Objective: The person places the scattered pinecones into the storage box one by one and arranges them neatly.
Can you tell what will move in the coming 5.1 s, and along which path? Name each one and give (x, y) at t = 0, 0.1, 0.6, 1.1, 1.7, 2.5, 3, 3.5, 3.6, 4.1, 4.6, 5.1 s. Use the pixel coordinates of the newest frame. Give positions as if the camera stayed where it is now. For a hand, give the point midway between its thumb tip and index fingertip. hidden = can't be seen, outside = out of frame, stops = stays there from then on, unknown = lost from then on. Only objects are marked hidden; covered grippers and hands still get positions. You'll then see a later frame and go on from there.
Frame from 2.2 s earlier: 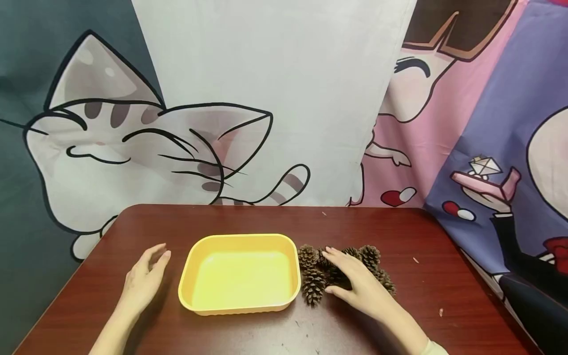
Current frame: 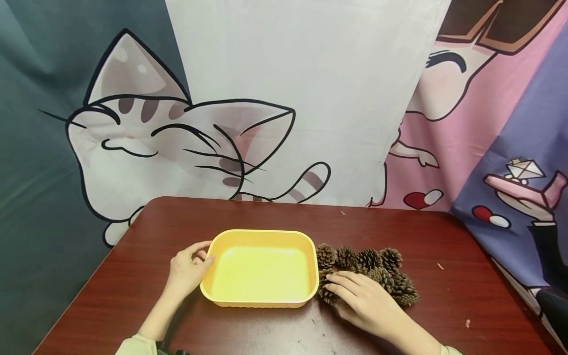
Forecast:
brown pinecone: (330, 291) (331, 290) (329, 277) (287, 274) (249, 275) (232, 279) (226, 280) stops
right hand: (330, 297) (331, 299) (335, 284) (295, 272) (248, 270) (228, 277) (224, 280) (223, 280) (222, 280) (223, 281) (241, 269) (263, 264)

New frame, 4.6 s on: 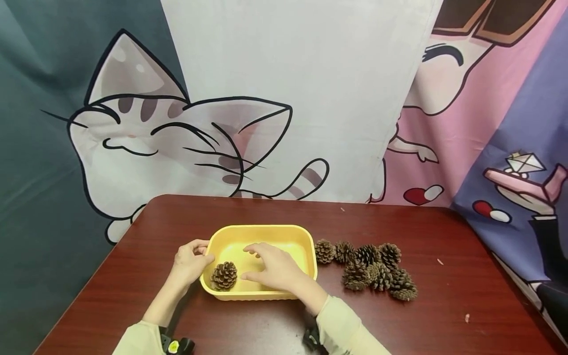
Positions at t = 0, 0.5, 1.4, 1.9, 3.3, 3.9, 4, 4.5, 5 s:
brown pinecone: (324, 251) (324, 251) (324, 251) (325, 250) (326, 249) (328, 244) (327, 242) (311, 237) (274, 242)
right hand: (240, 265) (262, 260) (314, 247) (318, 247) (319, 248) (325, 240) (324, 240) (307, 235) (270, 238)

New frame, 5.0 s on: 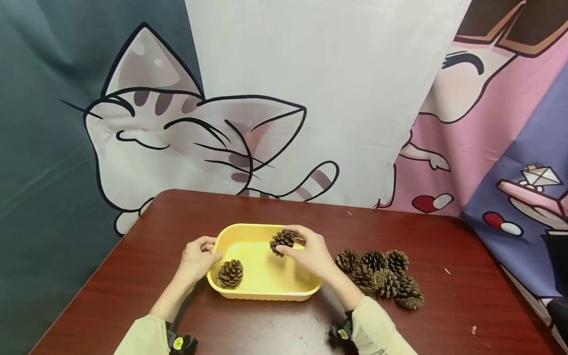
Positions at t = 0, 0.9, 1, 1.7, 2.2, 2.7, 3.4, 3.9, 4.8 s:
brown pinecone: (283, 243) (252, 249) (249, 250) (243, 251) (240, 252) stops
right hand: (280, 238) (244, 248) (241, 250) (236, 248) (233, 245) (232, 245) (245, 246) (283, 251) (358, 261)

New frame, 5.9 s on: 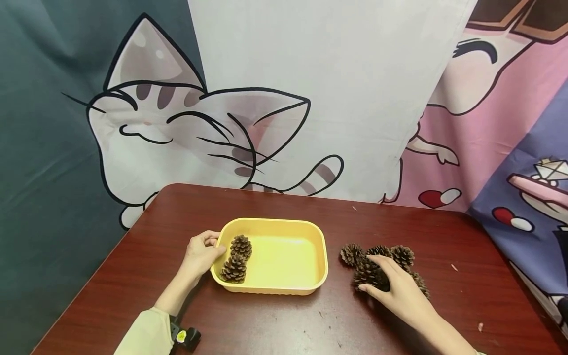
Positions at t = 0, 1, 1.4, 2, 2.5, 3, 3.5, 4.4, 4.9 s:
brown pinecone: (367, 275) (364, 278) (358, 277) (334, 259) (296, 258) (281, 260) (265, 267) (256, 272) (257, 272)
right hand: (365, 272) (363, 278) (357, 277) (333, 261) (296, 259) (277, 260) (260, 267) (253, 271) (262, 265)

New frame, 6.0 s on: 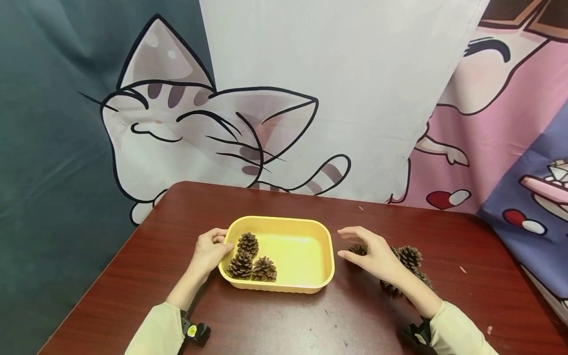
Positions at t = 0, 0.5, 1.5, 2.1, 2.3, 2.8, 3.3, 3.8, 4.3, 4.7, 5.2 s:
brown pinecone: (358, 251) (358, 251) (358, 253) (355, 251) (352, 248) (338, 236) (310, 238) (292, 243) (283, 242) (276, 245) (268, 247)
right hand: (340, 244) (361, 242) (356, 252) (353, 251) (351, 249) (336, 238) (307, 237) (286, 243) (276, 244) (269, 245) (265, 248)

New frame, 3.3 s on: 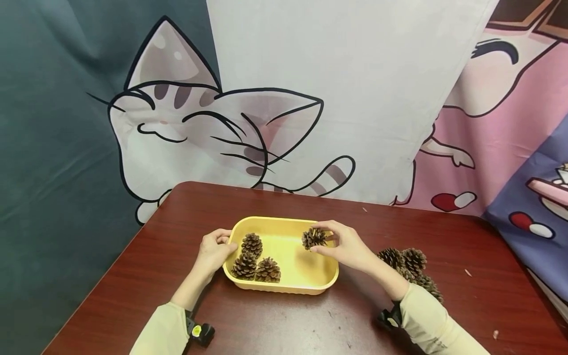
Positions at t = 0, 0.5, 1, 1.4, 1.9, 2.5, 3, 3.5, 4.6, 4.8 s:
brown pinecone: (314, 239) (296, 244) (287, 243) (280, 246) (272, 248) stops
right hand: (311, 238) (290, 244) (280, 244) (273, 246) (269, 249) (276, 242) (308, 246) (358, 251) (402, 283) (400, 283)

